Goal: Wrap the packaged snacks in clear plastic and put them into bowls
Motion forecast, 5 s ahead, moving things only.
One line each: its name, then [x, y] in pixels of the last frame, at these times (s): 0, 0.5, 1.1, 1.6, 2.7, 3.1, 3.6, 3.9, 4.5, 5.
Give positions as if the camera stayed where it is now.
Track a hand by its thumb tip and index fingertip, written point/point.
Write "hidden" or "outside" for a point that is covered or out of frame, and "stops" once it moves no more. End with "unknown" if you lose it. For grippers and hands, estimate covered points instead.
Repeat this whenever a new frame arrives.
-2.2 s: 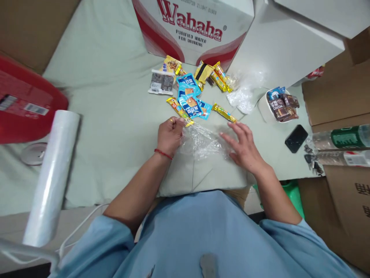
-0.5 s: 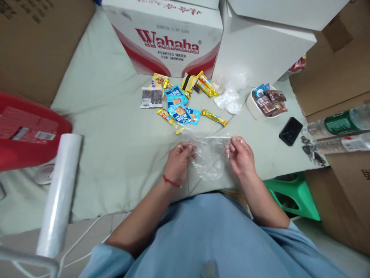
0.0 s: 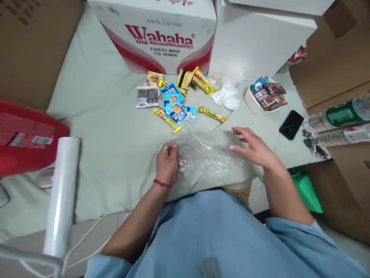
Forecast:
clear plastic wrap sheet: [208, 158] [188, 158] [200, 156] [198, 160] stops
dark snack packet with white edges: [147, 97] [147, 97] [147, 97] [142, 97] [194, 154] [200, 151] stops
yellow and black snack bar: [181, 79] [181, 79] [181, 79] [181, 79] [181, 79] [181, 79] [181, 79] [184, 81] [207, 141] [198, 149]
left hand: [178, 144]/[177, 148] [159, 160]/[147, 152] [175, 164]/[177, 152] [177, 164]/[178, 150] [178, 167]/[175, 150] [182, 176]/[176, 152] [182, 175]/[177, 153] stops
right hand: [227, 150]/[228, 134] [214, 131]/[215, 136] [231, 116]/[232, 120] [146, 95]/[155, 96] [198, 163]/[190, 151] [205, 160]/[198, 149] [198, 89]/[195, 89] [193, 90]/[196, 90] [216, 146]/[215, 143] [206, 161]/[200, 146]

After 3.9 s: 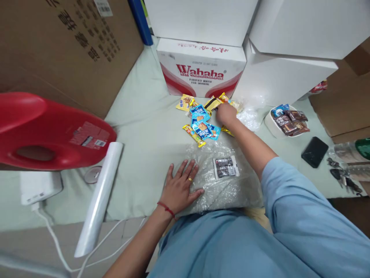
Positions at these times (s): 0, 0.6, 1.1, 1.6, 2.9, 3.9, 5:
clear plastic wrap sheet: [224, 175] [224, 175] [224, 175] [224, 175] [224, 175] [224, 175] [222, 161]
yellow and black snack bar: [210, 103] [229, 158] [219, 165] [221, 163] [219, 169] stops
left hand: [201, 188]/[198, 167] [200, 187]/[199, 165] [199, 187]/[199, 165] [200, 187]/[199, 166] [187, 202]/[203, 185] [174, 175]/[174, 169] [211, 159]/[205, 150]
right hand: [217, 110]/[219, 110] [237, 164]/[236, 161] [225, 177]/[220, 162] [225, 172]/[219, 160] [244, 202]/[235, 181] [236, 145]/[234, 141] [213, 144]/[219, 146]

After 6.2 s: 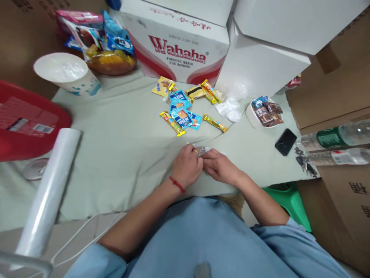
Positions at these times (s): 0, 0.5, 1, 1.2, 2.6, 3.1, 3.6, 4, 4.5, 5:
clear plastic wrap sheet: [200, 151] [199, 151] [185, 152] [190, 148] hidden [279, 112] [268, 103] [264, 103] [260, 106] hidden
dark snack packet with white edges: [200, 152] [196, 153] [186, 153] [190, 150] hidden [279, 113] [268, 103] [264, 103] [260, 106] hidden
white bowl of brown and blue snack packets: [264, 113] [264, 113] [264, 113] [264, 113] [264, 113] [264, 113] [264, 113] [264, 113] [264, 113] [252, 108]
left hand: [199, 158]/[202, 155] [200, 159]/[202, 156] [164, 175]/[169, 168] [163, 179]/[168, 172] stops
right hand: [204, 163]/[199, 166] [209, 150]/[211, 151] [181, 164]/[185, 151] [193, 152]/[189, 146] unknown

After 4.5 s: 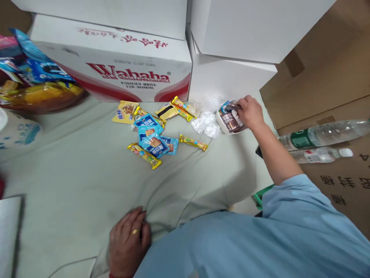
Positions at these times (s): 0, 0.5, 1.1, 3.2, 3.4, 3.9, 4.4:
white bowl of brown and blue snack packets: [231, 118] [229, 121] [257, 115] hidden hidden hidden hidden
pink translucent plastic bowl: [45, 97] [45, 97] [45, 97] [45, 97] [45, 97] [36, 103] [108, 155]
bunch of pink, blue and yellow snack packets: [34, 75] [34, 75] [34, 75] [34, 75] [34, 75] [24, 78] [107, 137]
left hand: [145, 219]/[147, 213] [143, 220]/[146, 213] [144, 219]/[146, 213] [132, 211]/[139, 205] [92, 158]/[97, 153] [76, 117]/[67, 104] [126, 170]/[122, 168]
right hand: [238, 107]/[234, 105] [225, 121]/[231, 104] [250, 121]/[250, 111] [243, 107]/[245, 110] [244, 131]/[246, 130] [255, 168]/[255, 165] [240, 161]/[237, 159]

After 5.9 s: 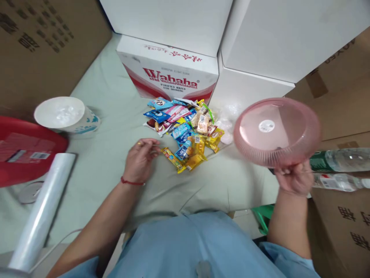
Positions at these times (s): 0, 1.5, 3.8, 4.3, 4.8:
pink translucent plastic bowl: [277, 133] [259, 145] stops
white paper bowl with blue print: [66, 116] [188, 166] [161, 159] [290, 142] [301, 90]
left hand: [152, 140]/[155, 142] [183, 184]/[197, 179] [165, 172]/[147, 151] [187, 180]/[185, 166] [179, 182]/[177, 172]
right hand: [293, 161]/[282, 156] [193, 171]/[186, 167] [235, 178]/[232, 167] [306, 150]/[304, 146] [300, 108]/[290, 110]

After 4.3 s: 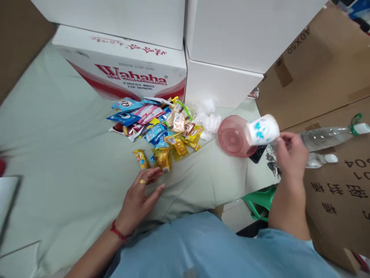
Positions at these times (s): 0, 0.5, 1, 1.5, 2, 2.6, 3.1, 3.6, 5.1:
pink translucent plastic bowl: [237, 137] [237, 137] [245, 135] [74, 199] [21, 210] stops
white paper bowl with blue print: [262, 130] [268, 79] stops
clear plastic wrap sheet: hidden hidden hidden hidden hidden [238, 137] [193, 172] [173, 180] [173, 195]
left hand: [164, 184]/[162, 170] [156, 188]/[154, 178] [165, 185]/[169, 183] [167, 210]/[171, 207] [151, 200]/[155, 194] [151, 194]/[154, 191] [183, 173]/[182, 174] [158, 168]/[157, 173] [148, 178]/[150, 184]
right hand: [277, 136]/[276, 133] [269, 98]/[262, 100] [245, 160]/[241, 160] [139, 204]/[137, 205] [184, 157]/[175, 153] [236, 143]/[238, 143] [203, 168]/[206, 168] [191, 164]/[193, 159] [164, 174]/[161, 176]

